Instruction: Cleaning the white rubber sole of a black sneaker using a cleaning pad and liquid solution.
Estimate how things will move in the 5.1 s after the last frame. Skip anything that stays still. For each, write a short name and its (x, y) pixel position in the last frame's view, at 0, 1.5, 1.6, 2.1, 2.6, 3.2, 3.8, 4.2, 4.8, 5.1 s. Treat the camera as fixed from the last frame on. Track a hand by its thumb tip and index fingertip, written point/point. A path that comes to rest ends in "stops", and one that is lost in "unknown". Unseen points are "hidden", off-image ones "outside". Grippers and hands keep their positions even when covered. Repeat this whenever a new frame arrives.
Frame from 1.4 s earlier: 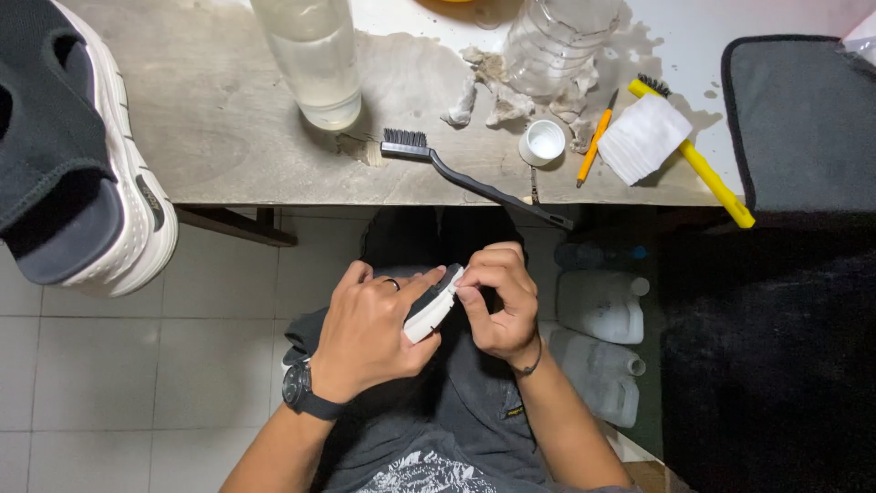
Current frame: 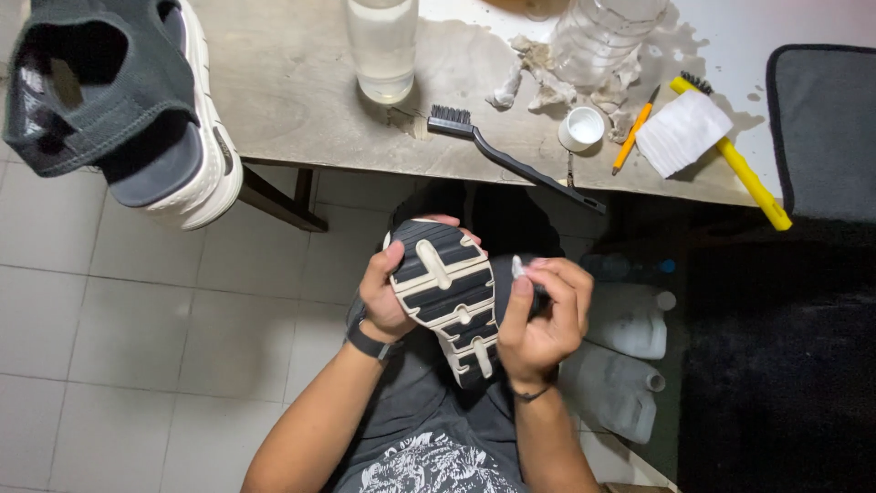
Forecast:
black sandal with white and black sole: (446, 294) (445, 296) (443, 294) (445, 298) (430, 281) (443, 307) (451, 316) (452, 311) stops
small white cotton wad: (519, 267) (477, 262) (460, 269) (483, 257) (498, 259) (518, 261) (488, 284) (482, 271) (509, 268) (499, 278)
left hand: (393, 246)/(458, 216) (400, 252)/(447, 222) (403, 252)/(450, 222) (399, 254)/(447, 225) (385, 240)/(431, 222) (372, 261)/(442, 237) (394, 276)/(455, 250) (406, 273)/(463, 247) stops
right hand: (521, 274)/(527, 276) (481, 263)/(480, 265) (464, 275)/(463, 277) (486, 260)/(485, 262) (414, 291)/(420, 294) (529, 262)/(530, 265) (493, 284)/(493, 283) (487, 279)/(485, 276) (517, 269)/(513, 271) (502, 281)/(500, 284)

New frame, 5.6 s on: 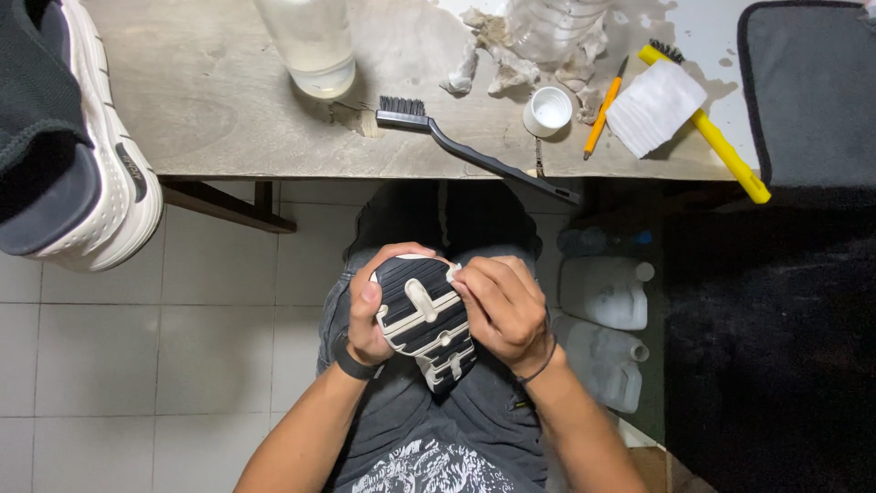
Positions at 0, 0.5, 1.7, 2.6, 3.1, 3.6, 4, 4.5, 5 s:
black sandal with white and black sole: (427, 318) (434, 320) (421, 305) (414, 303) (414, 307) (408, 303) (418, 296) (417, 289) (421, 318)
small white cotton wad: (453, 273) (480, 271) (407, 307) (393, 309) (396, 297) (393, 304) (391, 312) (385, 299) (449, 294)
left hand: (375, 287)/(433, 250) (379, 290)/(444, 255) (388, 271)/(446, 248) (386, 276)/(439, 260) (393, 277)/(443, 253) (376, 272)/(434, 255) (376, 273)/(434, 254) (384, 278)/(438, 261) (382, 271)/(438, 246)
right hand: (457, 279)/(456, 278) (482, 278)/(484, 276) (411, 320)/(411, 314) (409, 322)/(402, 310) (401, 306)/(402, 304) (400, 304)/(403, 306) (395, 316)/(400, 317) (390, 304)/(390, 304) (452, 293)/(450, 300)

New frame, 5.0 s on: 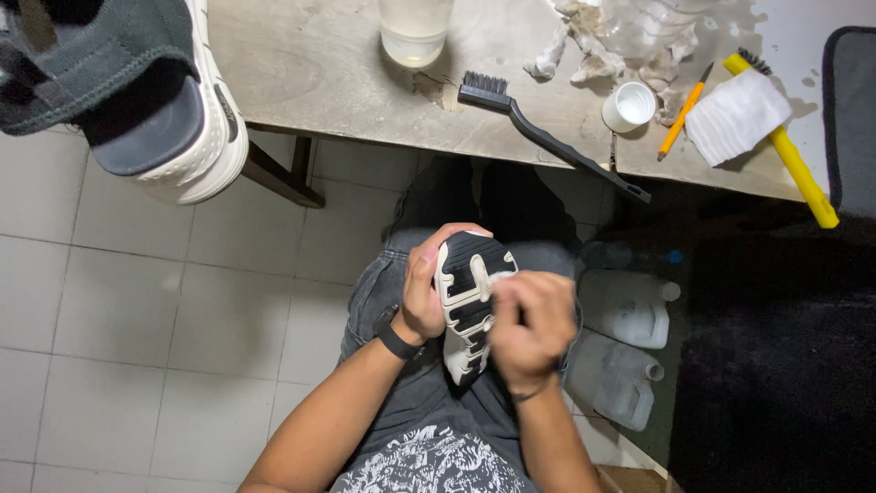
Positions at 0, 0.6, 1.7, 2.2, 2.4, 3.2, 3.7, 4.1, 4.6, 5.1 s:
black sandal with white and black sole: (468, 299) (474, 284) (453, 287) (451, 293) (454, 293) (455, 296) (451, 291) (451, 292) (459, 294) (466, 301)
small white cotton wad: (495, 279) (442, 312) (466, 246) (460, 265) (466, 268) (469, 269) (463, 256) (465, 253) (480, 281) (486, 273)
left hand: (437, 247)/(492, 230) (440, 246)/(491, 227) (436, 256)/(482, 238) (425, 262)/(472, 241) (428, 260)/(478, 242) (431, 261)/(480, 243) (431, 259)/(482, 225) (431, 257)/(482, 224) (427, 260)/(476, 227) (443, 259)/(484, 227)
right hand: (500, 279)/(496, 286) (446, 310)/(447, 312) (472, 250)/(467, 255) (461, 273)/(460, 273) (470, 275)/(470, 280) (475, 274)/(472, 278) (469, 261)/(465, 260) (471, 257)/(471, 259) (480, 289)/(474, 288) (493, 295)/(483, 277)

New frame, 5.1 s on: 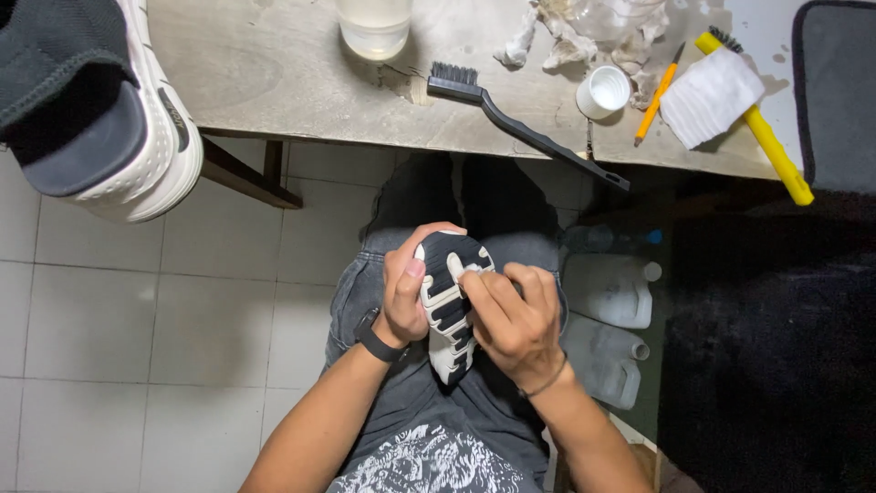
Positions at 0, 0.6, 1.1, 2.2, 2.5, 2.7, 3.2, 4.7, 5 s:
black sandal with white and black sole: (449, 301) (449, 304) (459, 306) (462, 307) (450, 297) (440, 300) (440, 306) (415, 269) (413, 268)
small white cotton wad: (468, 271) (472, 276) (492, 274) (479, 288) (470, 284) (464, 282) (448, 276) (427, 185) outside
left hand: (422, 260)/(463, 224) (423, 265)/(464, 228) (437, 256)/(476, 228) (441, 259)/(479, 232) (421, 257)/(466, 224) (416, 263)/(461, 228) (410, 271)/(460, 232) (322, 220)/(350, 210) (312, 219)/(353, 212)
right hand: (476, 293)/(465, 276) (469, 290)/(467, 283) (492, 288)/(483, 286) (486, 300)/(471, 295) (469, 280)/(465, 285) (448, 263)/(449, 270) (451, 283)/(453, 288) (447, 183)/(422, 161) outside

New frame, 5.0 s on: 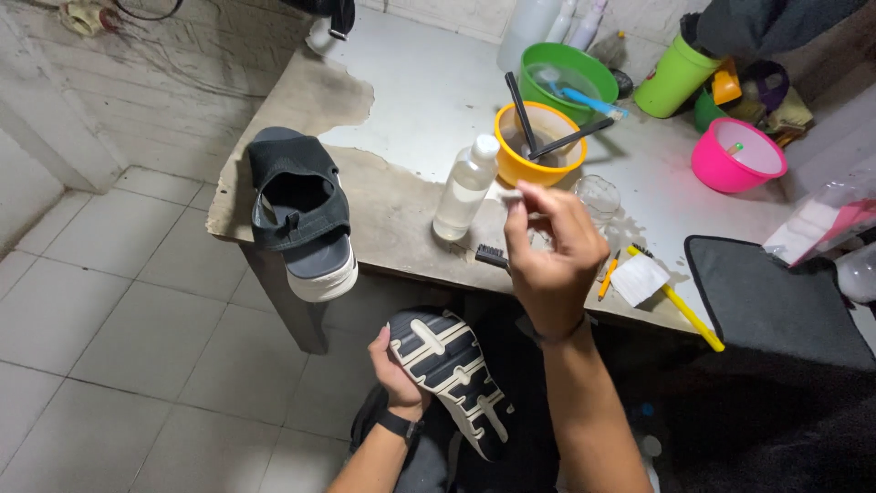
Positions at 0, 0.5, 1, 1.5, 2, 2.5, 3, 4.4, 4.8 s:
black sandal with white and black sole: (449, 375) (449, 377) (453, 380) (455, 377) (452, 374) (458, 373) (464, 369) stops
small white cotton wad: (511, 196) (488, 134) (530, 156) (524, 168) (524, 189) (490, 344) (496, 340) hidden (453, 385)
clear bottle of liquid with white cap: (465, 189) (464, 187) (478, 182) (475, 211) (467, 212) stops
left hand: (383, 330)/(412, 328) (387, 334)/(409, 326) (389, 332)/(411, 327) (390, 328)/(408, 334) (392, 335)/(431, 322) (415, 353)/(447, 323) (426, 351)/(453, 322) (423, 345)/(445, 319) (410, 340)/(444, 325)
right hand: (520, 201)/(519, 185) (496, 153)/(489, 139) (513, 156)/(535, 157) (462, 206)/(528, 167) (530, 185)/(541, 193) (491, 347)/(489, 349) (497, 342)/(497, 345) (456, 366)/(455, 368) (454, 390)/(453, 389)

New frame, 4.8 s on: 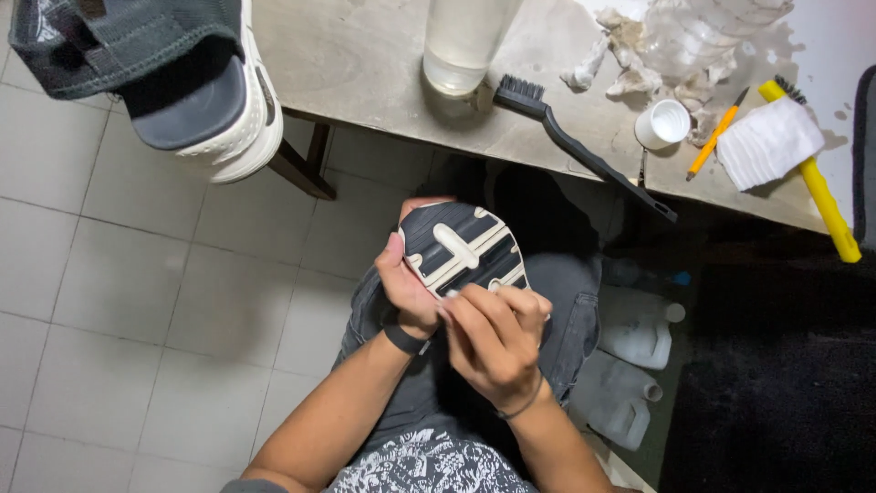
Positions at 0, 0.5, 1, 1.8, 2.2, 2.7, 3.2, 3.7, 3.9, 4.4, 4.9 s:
black sandal with white and black sole: (469, 264) (466, 264) (459, 268) (466, 267) (466, 262) (465, 265) (468, 273) (464, 271) (466, 275) (478, 280) (477, 279)
small white cotton wad: (449, 296) (421, 296) (476, 278) (505, 276) (470, 307) (500, 273) (523, 257) (511, 241) (515, 260) (557, 259) (529, 251)
left hand: (393, 233)/(445, 209) (389, 239)/(429, 203) (386, 239)/(428, 206) (401, 238)/(436, 198) (408, 238)/(437, 200) (409, 238)/(437, 197) (405, 246)/(439, 202) (401, 246)/(436, 202) (399, 251)/(433, 204) (407, 250)/(446, 198) (411, 252)/(450, 201)
right hand: (449, 303)/(449, 300) (429, 299)/(426, 298) (479, 282)/(479, 279) (508, 275)/(508, 281) (468, 309)/(469, 315) (499, 275)/(499, 283) (524, 263)/(524, 265) (515, 243)/(515, 244) (516, 261)/(516, 263) (560, 262)/(559, 263) (529, 260)/(526, 260)

